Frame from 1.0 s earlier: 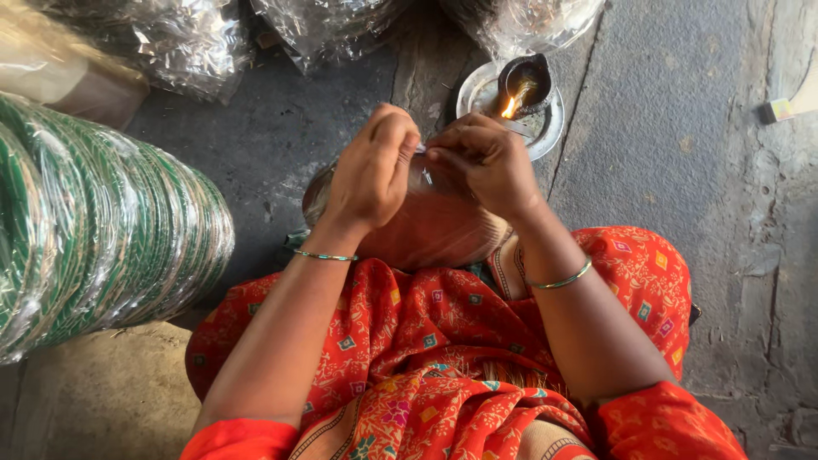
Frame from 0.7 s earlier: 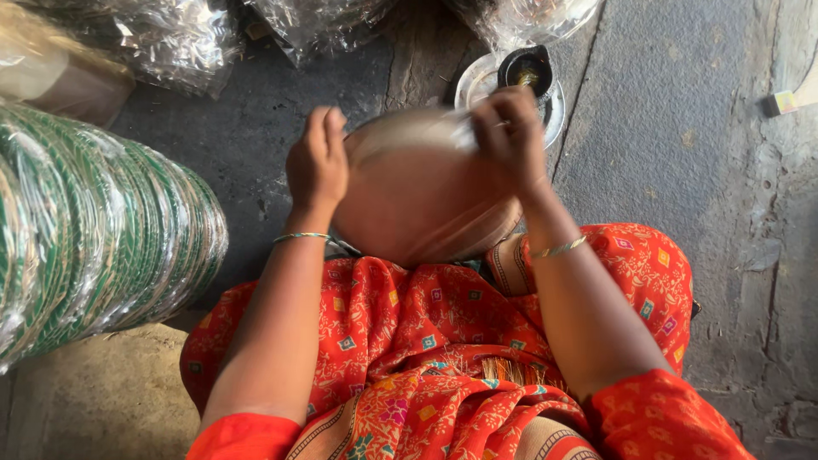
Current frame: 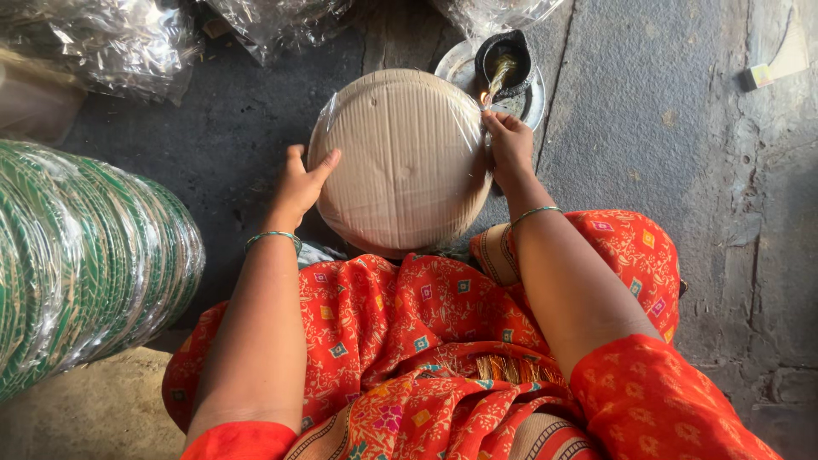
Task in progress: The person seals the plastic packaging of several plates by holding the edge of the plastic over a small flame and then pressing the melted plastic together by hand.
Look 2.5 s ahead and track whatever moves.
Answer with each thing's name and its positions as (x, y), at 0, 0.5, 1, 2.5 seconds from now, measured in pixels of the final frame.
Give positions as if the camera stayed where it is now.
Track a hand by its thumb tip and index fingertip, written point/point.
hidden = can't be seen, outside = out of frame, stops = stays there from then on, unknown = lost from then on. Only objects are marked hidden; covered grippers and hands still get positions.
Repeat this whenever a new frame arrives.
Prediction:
plastic-wrapped pack of green paper plates: (401, 161) (315, 173) outside outside
left hand: (335, 152)/(305, 147) (248, 176)/(201, 131) outside outside
right hand: (487, 110)/(483, 115) (437, 140)/(429, 143) (63, 156)/outside outside

